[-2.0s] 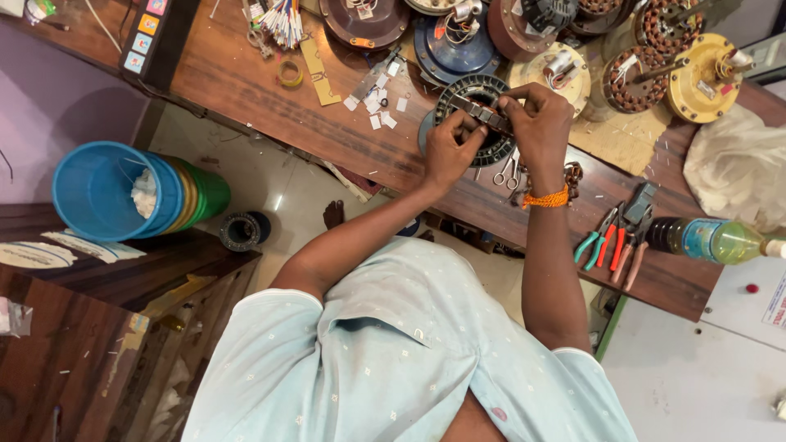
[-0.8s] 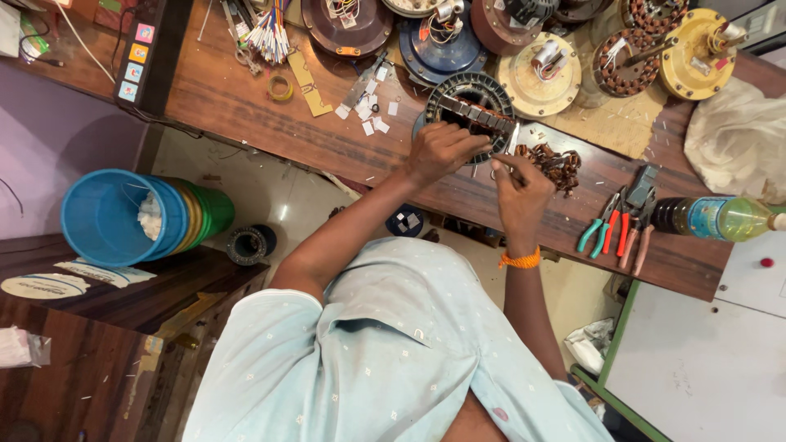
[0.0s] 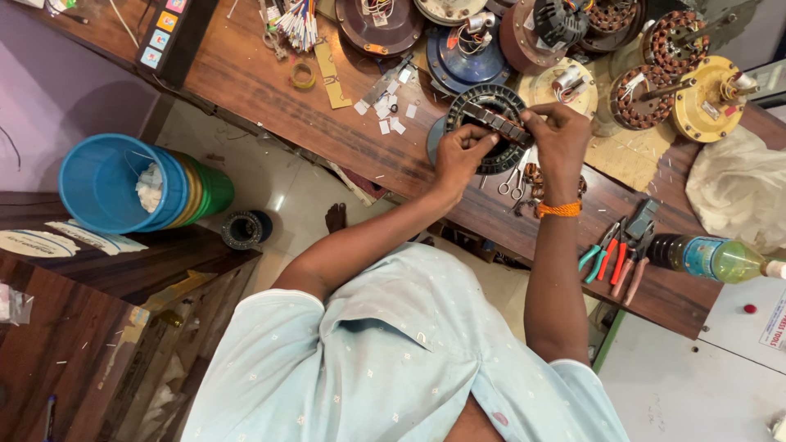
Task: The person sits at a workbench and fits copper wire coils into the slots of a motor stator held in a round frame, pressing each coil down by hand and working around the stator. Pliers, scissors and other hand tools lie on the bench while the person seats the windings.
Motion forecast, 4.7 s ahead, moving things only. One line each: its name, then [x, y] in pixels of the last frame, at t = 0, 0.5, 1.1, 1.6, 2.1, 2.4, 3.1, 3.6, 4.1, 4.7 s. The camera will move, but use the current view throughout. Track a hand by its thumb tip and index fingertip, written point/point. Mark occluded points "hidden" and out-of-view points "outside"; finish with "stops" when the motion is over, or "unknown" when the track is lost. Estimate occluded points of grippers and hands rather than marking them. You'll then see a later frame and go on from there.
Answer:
left hand: [494, 138]/[493, 140] [493, 139]/[489, 144] [497, 160]/[494, 154] [488, 141]/[485, 145] [490, 143]/[482, 147] [493, 160]/[497, 148] [488, 146]/[487, 147] [490, 142]/[485, 146] [488, 160]/[495, 151] [486, 144]/[480, 147]
right hand: [524, 112]/[527, 110] [514, 149]/[519, 148] [515, 185]/[518, 182] [515, 110]/[519, 109] [518, 145]/[523, 145] [498, 163]/[503, 166] [514, 117]/[518, 116] [525, 138]/[531, 139] [489, 168]/[494, 170] [511, 124]/[514, 121]

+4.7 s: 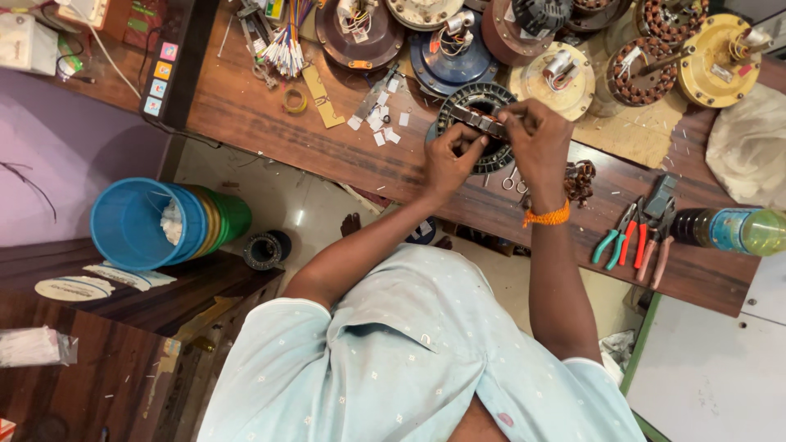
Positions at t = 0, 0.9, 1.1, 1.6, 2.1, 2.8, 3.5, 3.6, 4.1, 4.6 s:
left hand: [484, 139]/[479, 143] [490, 147]/[486, 140] [492, 163]/[494, 154] [486, 145]/[486, 146] [490, 137]/[489, 140] [497, 157]/[497, 149] [490, 134]/[488, 134] [491, 131]/[490, 133] [491, 142]/[489, 139] [484, 150]/[486, 144]
right hand: [506, 116]/[509, 112] [496, 157]/[499, 156] [493, 175]/[498, 173] [503, 119]/[507, 114] [526, 126]/[531, 127] [504, 171]/[506, 170] [515, 102]/[519, 101] [525, 105]/[530, 105] [501, 146]/[505, 149] [508, 182]/[513, 178]

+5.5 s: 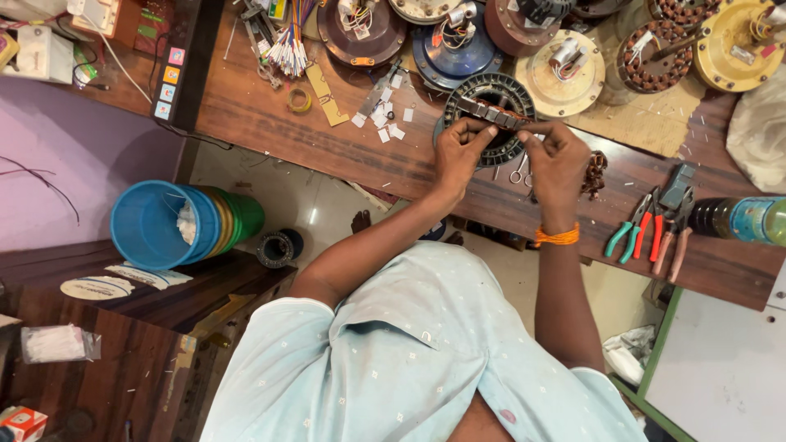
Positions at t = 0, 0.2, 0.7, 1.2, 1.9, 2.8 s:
motor stator with copper windings: [493, 114] [493, 115] [494, 118] [493, 111] [496, 116] [505, 104]
left hand: [493, 130]/[491, 132] [493, 130]/[491, 131] [497, 149]/[499, 140] [493, 131]/[492, 134] [482, 141]/[480, 139] [497, 123]/[497, 123]
right hand: [523, 135]/[527, 133] [510, 137]/[517, 137] [514, 171]/[517, 167] [519, 92]/[522, 90] [497, 154]/[498, 153] [531, 86]/[537, 86]

